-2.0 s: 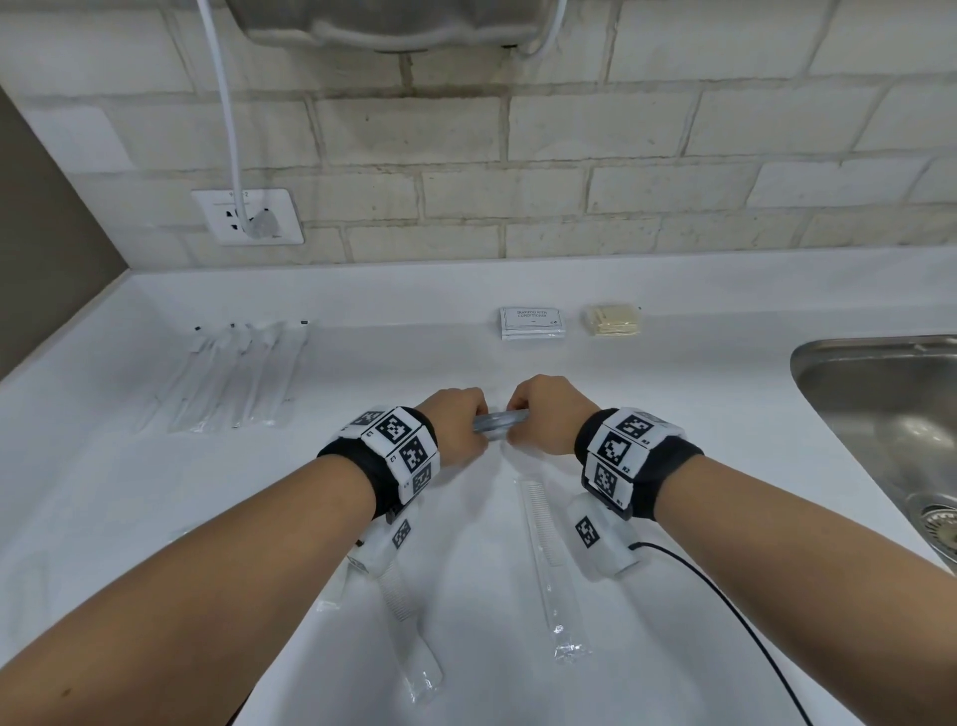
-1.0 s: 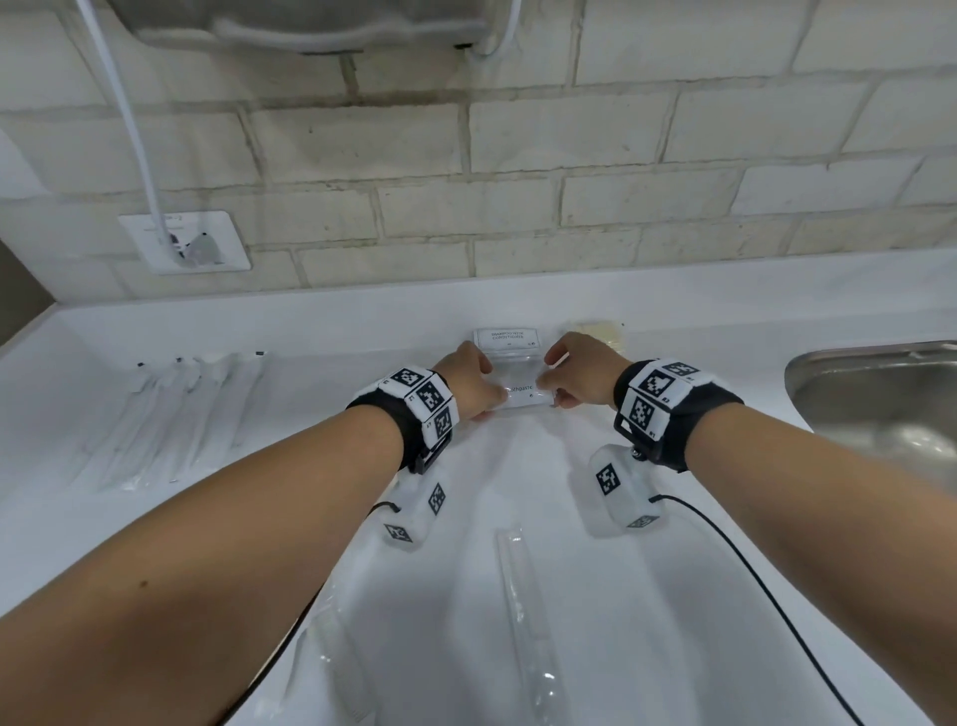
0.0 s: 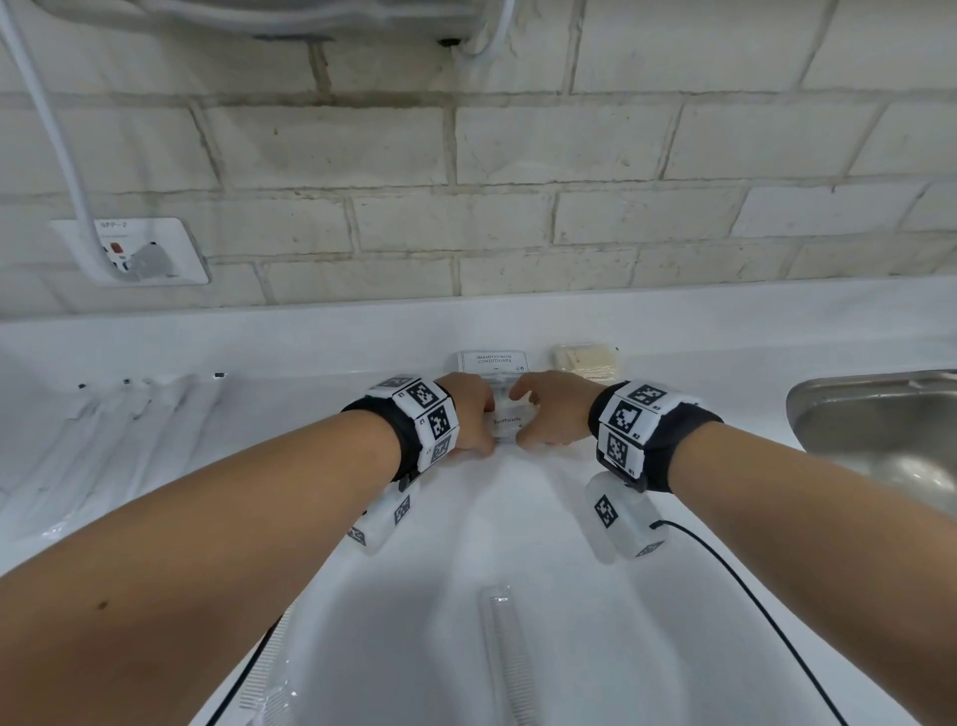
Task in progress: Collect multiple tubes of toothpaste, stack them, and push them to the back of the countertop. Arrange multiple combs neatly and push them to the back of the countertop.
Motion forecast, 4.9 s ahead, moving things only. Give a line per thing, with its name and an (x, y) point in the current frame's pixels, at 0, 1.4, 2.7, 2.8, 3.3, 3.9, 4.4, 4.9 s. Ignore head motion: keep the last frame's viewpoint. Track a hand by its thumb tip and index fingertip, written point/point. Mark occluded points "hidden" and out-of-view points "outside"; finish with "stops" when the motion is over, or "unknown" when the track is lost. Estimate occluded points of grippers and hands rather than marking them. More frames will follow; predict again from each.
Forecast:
comb in clear wrapper: (510, 659) (510, 659) (510, 659) (510, 659) (408, 676) (303, 623) (256, 653) (97, 710)
left hand: (484, 448)/(478, 430) (478, 438)/(486, 414) outside outside outside outside outside outside
right hand: (525, 438)/(513, 401) (538, 430)/(516, 403) outside outside outside outside outside outside

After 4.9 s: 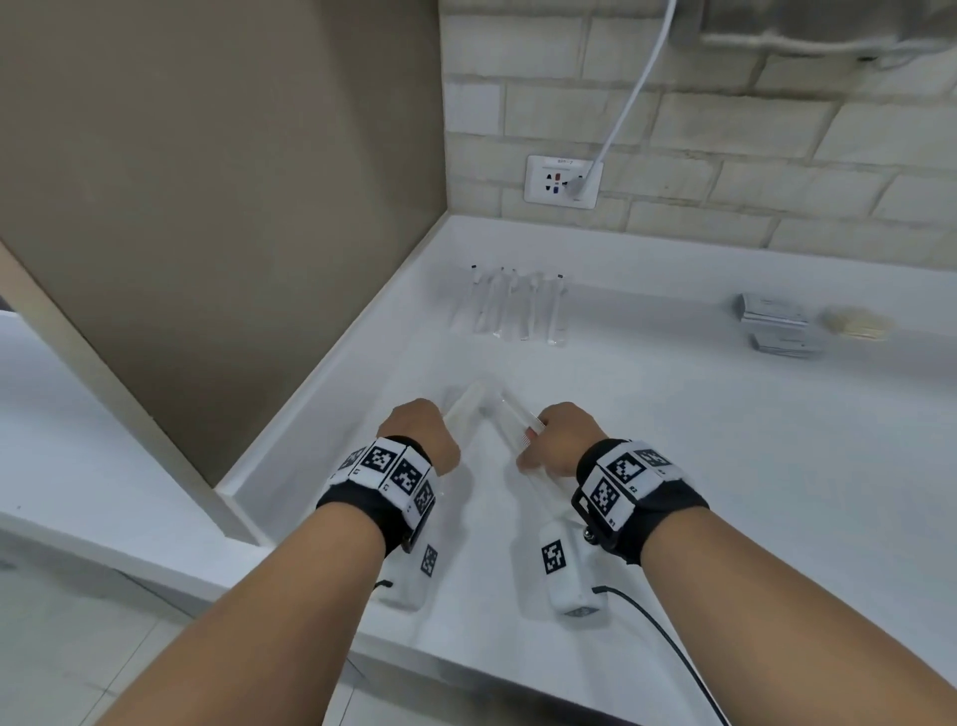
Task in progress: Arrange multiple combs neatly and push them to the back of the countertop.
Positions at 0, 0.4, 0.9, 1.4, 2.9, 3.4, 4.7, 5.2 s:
comb in clear wrapper: (522, 430) (603, 416) (654, 307) (628, 317) (682, 347) (690, 337) (699, 335) (698, 337)
comb in clear wrapper: (464, 410) (551, 409) (612, 278) (606, 293) (668, 325) (681, 322) stops
comb in clear wrapper: (458, 415) (545, 411) (610, 278) (603, 291) (654, 307) (662, 315) stops
comb in clear wrapper: (452, 419) (540, 415) (604, 283) (598, 295) (634, 296) (632, 299) stops
left hand: (437, 454)/(433, 444) (526, 453)/(519, 436) (613, 309)/(602, 308) (602, 317)/(592, 315) (681, 318)/(647, 313) (663, 330)/(654, 329) (710, 376)/(696, 346) (707, 379)/(682, 355)
right hand: (523, 460)/(540, 449) (611, 427)/(617, 426) (649, 311)/(657, 308) (626, 310)/(638, 309) (702, 333)/(701, 317) (684, 351)/(678, 332) (702, 379)/(710, 333) (699, 374)/(721, 350)

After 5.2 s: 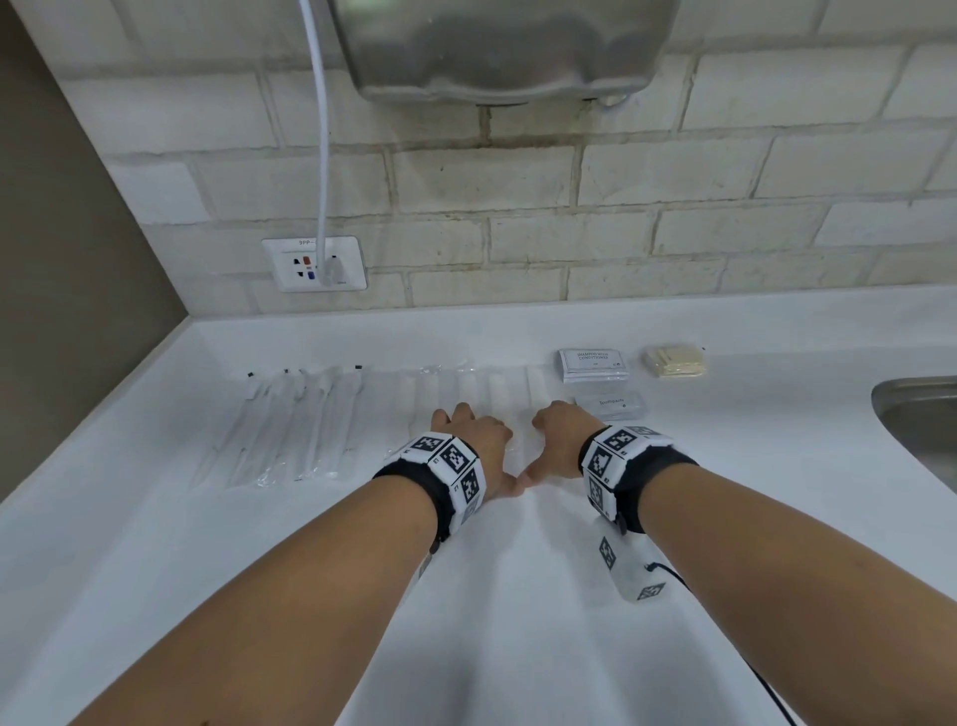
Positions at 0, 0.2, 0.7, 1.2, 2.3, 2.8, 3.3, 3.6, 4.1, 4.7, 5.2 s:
comb in clear wrapper: (529, 404) (530, 405) (535, 405) (537, 403) (511, 407) stops
comb in clear wrapper: (499, 404) (500, 405) (506, 405) (506, 404) (470, 409) stops
comb in clear wrapper: (467, 398) (467, 400) (468, 399) (468, 398) (431, 410) stops
comb in clear wrapper: (428, 401) (428, 403) (428, 402) (428, 402) (402, 408) (402, 407) (403, 408) (401, 407) (394, 410) stops
left hand: (525, 482)/(501, 447) (526, 481)/(507, 448) (526, 482)/(518, 437) (528, 483)/(520, 437) (447, 494)/(420, 465) (445, 495)/(431, 461) (447, 496)/(432, 464) (440, 494)/(428, 430) (415, 501)/(402, 428) (415, 502)/(392, 446) (414, 500)/(387, 445)
right hand: (514, 477)/(541, 432) (515, 477)/(544, 432) (516, 478)/(550, 442) (515, 474)/(544, 433) (496, 493)/(475, 450) (498, 491)/(482, 456) (499, 493)/(482, 459) (495, 491)/(457, 432) (415, 507)/(433, 442) stops

